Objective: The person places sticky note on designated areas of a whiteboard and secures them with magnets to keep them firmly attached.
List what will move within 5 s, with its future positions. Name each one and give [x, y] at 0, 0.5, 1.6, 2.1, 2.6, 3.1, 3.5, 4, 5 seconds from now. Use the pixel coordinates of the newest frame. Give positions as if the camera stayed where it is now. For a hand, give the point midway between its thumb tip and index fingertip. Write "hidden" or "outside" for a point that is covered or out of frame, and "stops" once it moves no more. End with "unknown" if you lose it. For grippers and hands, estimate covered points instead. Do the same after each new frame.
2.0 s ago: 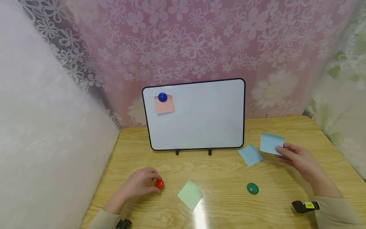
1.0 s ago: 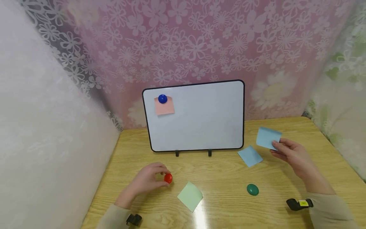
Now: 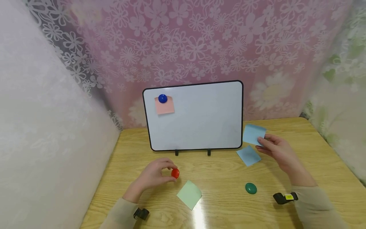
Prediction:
red round magnet: [176, 173] [178, 171] [180, 152] [182, 149] [182, 146] [183, 142] [185, 140] [186, 136] [190, 122]
light blue sticky note: [254, 135] [252, 134] [218, 130] [213, 128] [210, 125] [205, 122] [203, 123] [201, 122] [199, 116]
left hand: [181, 175] [183, 173] [186, 154] [187, 151] [188, 148] [189, 143] [190, 141] [191, 136] [196, 123]
right hand: [263, 140] [259, 138] [227, 131] [222, 129] [219, 126] [214, 123] [211, 124] [210, 122] [208, 116]

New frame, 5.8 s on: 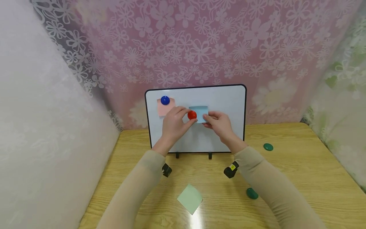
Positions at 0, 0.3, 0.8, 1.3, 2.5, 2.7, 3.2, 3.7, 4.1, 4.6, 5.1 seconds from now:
red round magnet: [192, 115] [192, 112] [192, 107] [193, 104] [193, 101] stops
left hand: [197, 116] [197, 112] [197, 107] [198, 104] [198, 101] [198, 101] [198, 101] [199, 101] [199, 102] [204, 110] [210, 118]
right hand: [207, 115] [207, 113] [205, 110] [204, 110] [203, 108] [203, 108] [203, 108] [206, 111] [211, 116] [224, 122] [234, 125]

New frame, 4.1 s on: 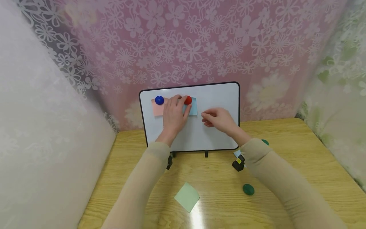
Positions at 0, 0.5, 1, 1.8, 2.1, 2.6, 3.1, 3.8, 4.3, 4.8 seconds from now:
light blue sticky note: [238, 153] [238, 153] [238, 153] [238, 153] [238, 153] [238, 153] [238, 153] [238, 153] [248, 154] [247, 155]
left hand: [193, 101] [198, 108] [204, 117] [215, 127] [220, 136] [233, 157] [245, 177] [256, 187] [257, 190] [254, 191]
right hand: [205, 115] [218, 120] [228, 123] [241, 126] [246, 128] [253, 134] [257, 145] [258, 152] [257, 154] [256, 156]

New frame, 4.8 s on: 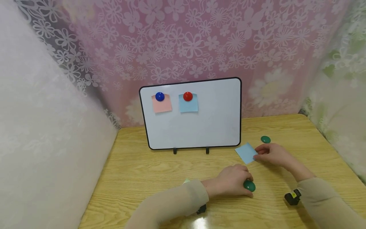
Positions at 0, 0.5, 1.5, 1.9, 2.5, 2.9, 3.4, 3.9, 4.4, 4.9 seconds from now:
light blue sticky note: [247, 153] [247, 153] [247, 154] [247, 153] [247, 154] [247, 154] [249, 154] [251, 150] [257, 147] [255, 145]
green round magnet: [249, 186] [250, 186] [249, 187] [249, 187] [249, 186] [249, 186] [250, 187] [249, 186] [249, 186] [244, 180]
left hand: [256, 188] [255, 189] [255, 189] [255, 188] [255, 188] [255, 188] [255, 188] [255, 188] [255, 188] [250, 181]
right hand: [258, 153] [258, 155] [258, 155] [258, 155] [259, 155] [259, 154] [261, 152] [264, 149] [268, 143] [265, 141]

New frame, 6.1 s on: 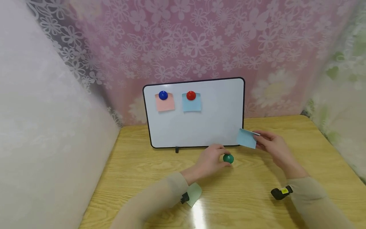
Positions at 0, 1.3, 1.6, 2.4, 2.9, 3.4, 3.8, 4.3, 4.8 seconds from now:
light blue sticky note: [248, 139] [233, 125] [231, 121] [226, 116] [224, 114] [223, 112] [221, 108] [220, 106] [221, 104]
green round magnet: [228, 158] [220, 138] [220, 134] [217, 127] [217, 123] [215, 115] [214, 111] [214, 106] [214, 102]
left hand: [234, 161] [225, 139] [225, 135] [222, 128] [222, 125] [221, 116] [219, 112] [219, 107] [220, 102]
right hand: [257, 134] [243, 119] [242, 116] [236, 110] [234, 107] [233, 106] [231, 103] [230, 100] [231, 99]

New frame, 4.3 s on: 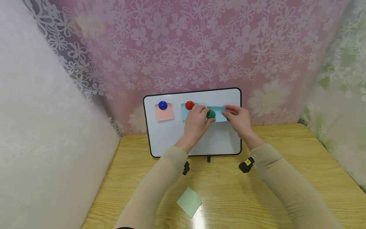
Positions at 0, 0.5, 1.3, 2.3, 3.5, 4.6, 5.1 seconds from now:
green round magnet: [211, 114] [211, 110] [211, 107] stops
left hand: [216, 115] [217, 111] [216, 107] stops

